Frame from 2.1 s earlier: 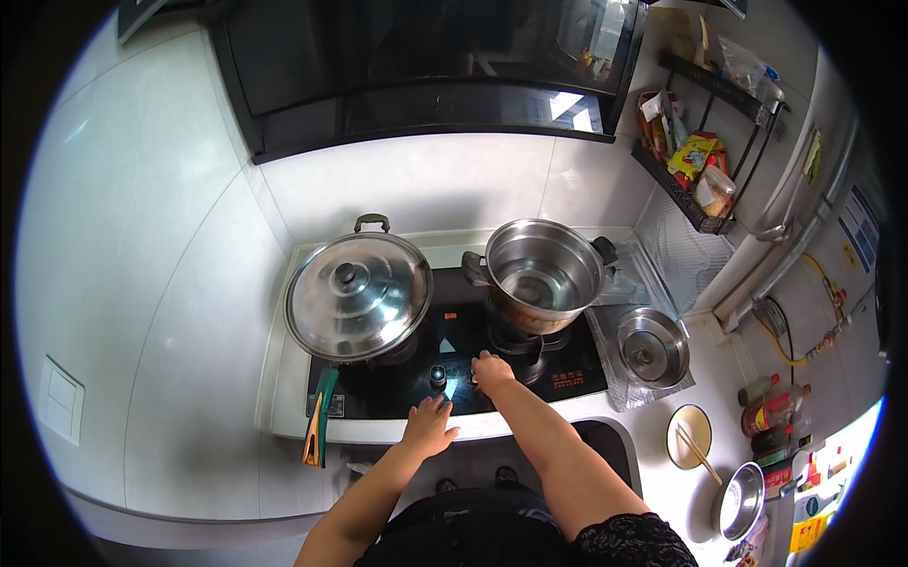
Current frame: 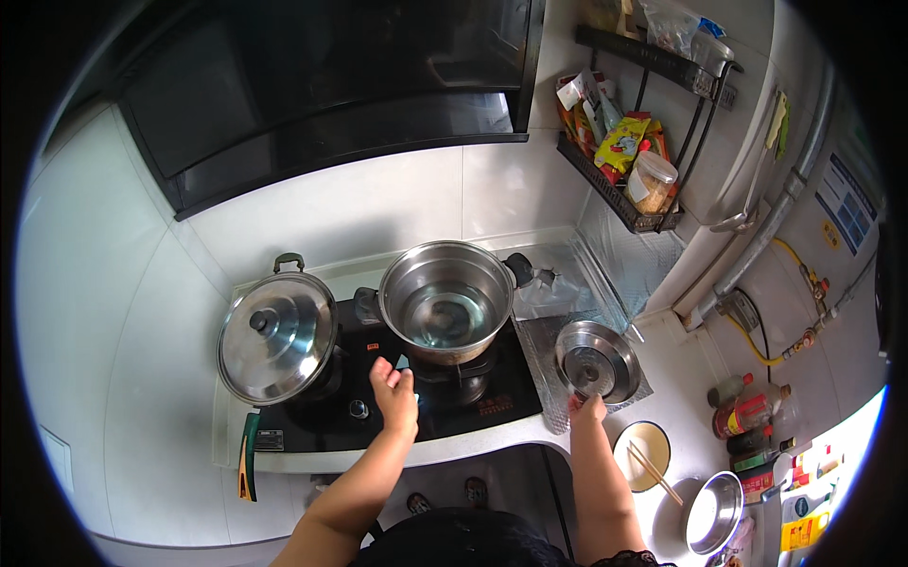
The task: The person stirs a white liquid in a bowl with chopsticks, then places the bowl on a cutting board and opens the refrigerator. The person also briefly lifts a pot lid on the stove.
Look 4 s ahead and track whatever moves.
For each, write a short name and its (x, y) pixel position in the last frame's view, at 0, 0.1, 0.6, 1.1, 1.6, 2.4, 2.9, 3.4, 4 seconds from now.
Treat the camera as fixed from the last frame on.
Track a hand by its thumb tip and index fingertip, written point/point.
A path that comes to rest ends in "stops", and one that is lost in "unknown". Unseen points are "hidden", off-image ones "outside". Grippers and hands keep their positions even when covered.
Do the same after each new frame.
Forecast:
domed steel pot lid with dark glass centre: (596, 363) (601, 360) (474, 358) (431, 272) (446, 288) stops
left hand: (409, 371)/(386, 358) (445, 392)/(436, 380) (431, 350)/(477, 364) (438, 252)/(423, 239) (458, 269)/(444, 258) (441, 277)/(428, 246) (379, 404)/(364, 391) (361, 421)/(345, 406) (345, 494)/(336, 475)
right hand: (593, 391)/(585, 389) (600, 403)/(591, 403) (538, 416)/(512, 418) (536, 305)/(536, 301) (532, 278)/(528, 273) (539, 277)/(526, 277) (533, 348)/(524, 346) (532, 414)/(527, 412) (531, 499)/(528, 504)

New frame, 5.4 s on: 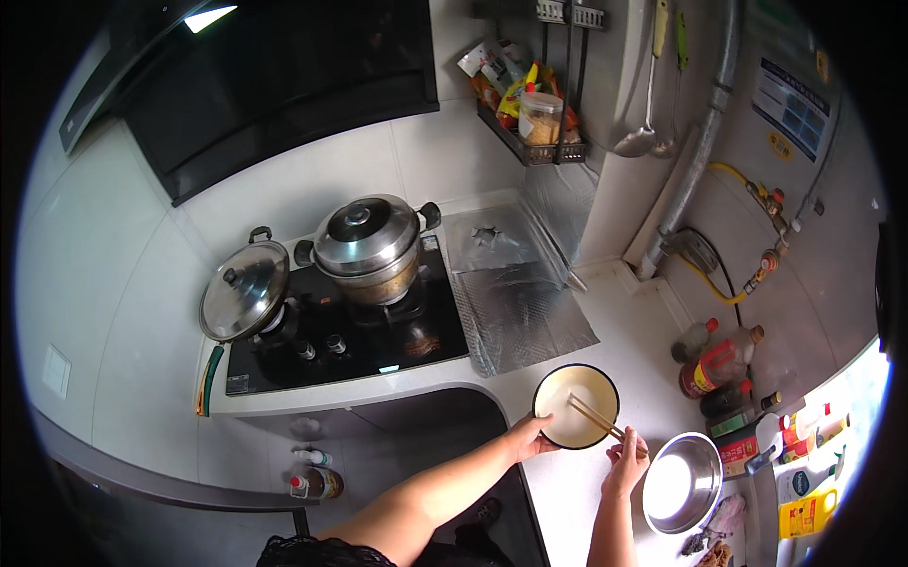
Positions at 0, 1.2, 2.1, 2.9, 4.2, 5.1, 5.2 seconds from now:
cream enamel bowl with blue rim: (576, 405) (421, 447) (430, 464) (421, 445) (428, 446) (427, 454) (418, 448)
pair of wooden chopsticks: (597, 418) (443, 483) (451, 474) (424, 479) (424, 474) (443, 484) (471, 476)
left hand: (554, 415)/(561, 418) (354, 424)/(402, 423) (357, 434)/(406, 433) (349, 420)/(398, 417) stops
right hand: (631, 431)/(627, 433) (499, 460)/(499, 463) (499, 465)/(499, 468) (459, 484)/(463, 484) (462, 482)/(467, 481) (499, 452)/(501, 460) (518, 446)/(516, 454)

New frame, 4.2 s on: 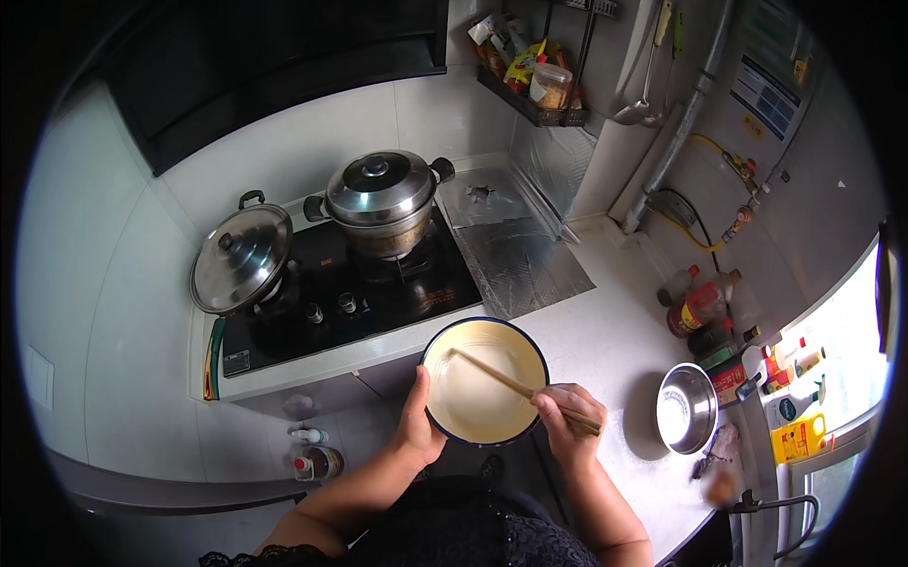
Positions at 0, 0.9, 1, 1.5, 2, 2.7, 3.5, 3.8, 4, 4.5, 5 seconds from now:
cream enamel bowl with blue rim: (484, 381) (483, 390) (473, 386) (463, 386) (465, 392) (474, 384) (484, 389) (483, 389) stops
pair of wooden chopsticks: (522, 390) (540, 396) (568, 379) (555, 399) (542, 400) (538, 371) (555, 369) (537, 379) (563, 363) (585, 375) (579, 381)
right hand: (538, 402)/(543, 399) (568, 366)/(565, 376) (583, 357)/(577, 368) (572, 378)/(568, 382) (565, 373)/(563, 381) (558, 366)/(555, 371) (566, 365)/(565, 370) (560, 367)/(559, 373) (573, 359)/(569, 365) (600, 358)/(593, 365) (588, 367)/(582, 373)

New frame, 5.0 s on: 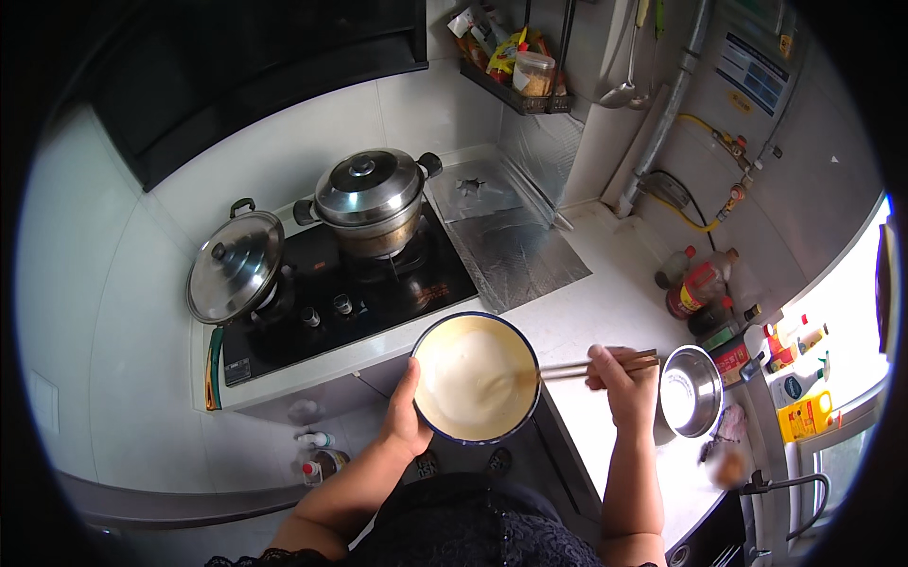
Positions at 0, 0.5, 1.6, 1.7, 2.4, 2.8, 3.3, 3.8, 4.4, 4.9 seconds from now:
cream enamel bowl with blue rim: (475, 377) (463, 376) (480, 387) (480, 387) (477, 382) (470, 374) (477, 384) (466, 379) (457, 364) (454, 369)
pair of wooden chopsticks: (576, 369) (547, 390) (512, 418) (507, 409) (494, 418) (524, 385) (563, 368) (547, 385) (557, 361) (555, 366)
right hand: (584, 354)/(579, 361) (563, 365)/(562, 370) (514, 424)/(518, 417) (508, 418)/(512, 411) (496, 428)/(502, 420) (522, 391)/(527, 386) (564, 363)/(561, 366) (568, 356)/(565, 363) (562, 351)/(557, 358) (568, 346)/(563, 355)

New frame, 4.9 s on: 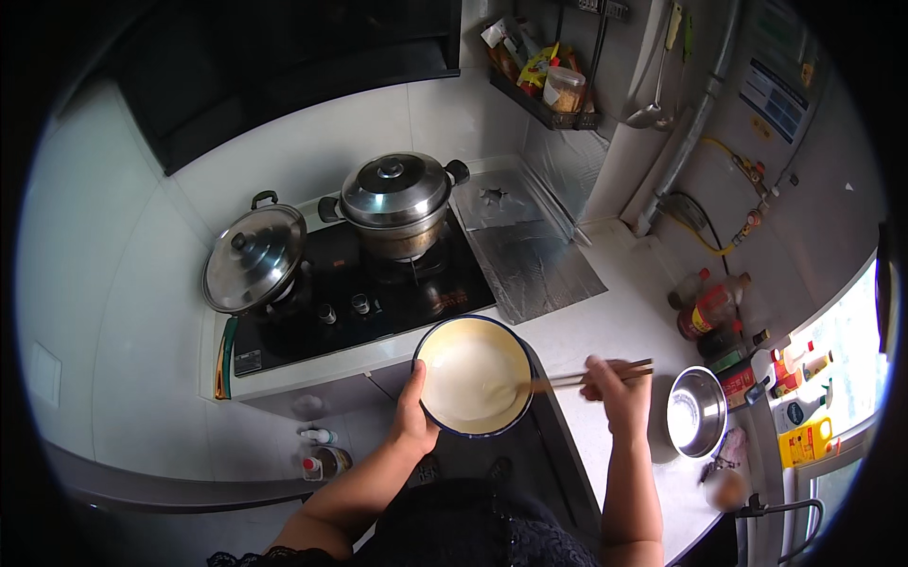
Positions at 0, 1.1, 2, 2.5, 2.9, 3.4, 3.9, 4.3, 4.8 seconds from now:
domed steel pot lid with dark glass centre: (394, 189) (394, 189) (394, 189) (394, 189) (394, 189) (389, 193) (392, 159) (388, 129) (393, 191)
cream enamel bowl with blue rim: (474, 376) (473, 377) (456, 366) (442, 356) (357, 341) (291, 319) (304, 304) (305, 305) (304, 315)
pair of wooden chopsticks: (573, 378) (575, 364) (502, 358) (439, 398) (348, 394) (285, 382) (299, 362) (300, 363) (299, 374)
left hand: (423, 363)/(456, 358) (420, 363)/(451, 358) (397, 353)/(427, 350) (409, 366)/(426, 354) (346, 374)/(352, 365) (278, 352)/(291, 328) (291, 334)/(304, 313) (292, 335)/(307, 316) (289, 346)/(304, 327)
right hand: (587, 360)/(581, 368) (579, 353)/(573, 361) (512, 352)/(512, 354) (441, 420)/(435, 404) (363, 413)/(335, 402) (394, 175)/(395, 161) (393, 131)/(396, 126) (394, 99)/(400, 94) (391, 169)/(391, 157)

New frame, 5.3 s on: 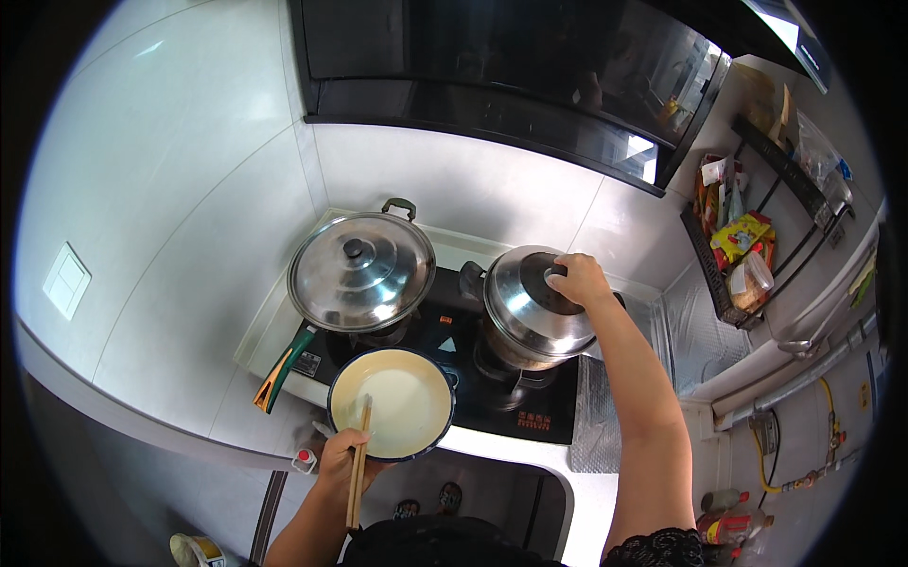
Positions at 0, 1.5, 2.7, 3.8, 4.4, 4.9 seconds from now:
cream enamel bowl with blue rim: (392, 404) (504, 499) outside outside stops
pair of wooden chopsticks: (359, 462) (507, 543) outside outside stops
left hand: (363, 434)/(385, 412) (465, 478)/(492, 479) outside outside stops
right hand: (554, 280)/(559, 262) (506, 553)/(511, 551) outside outside outside outside

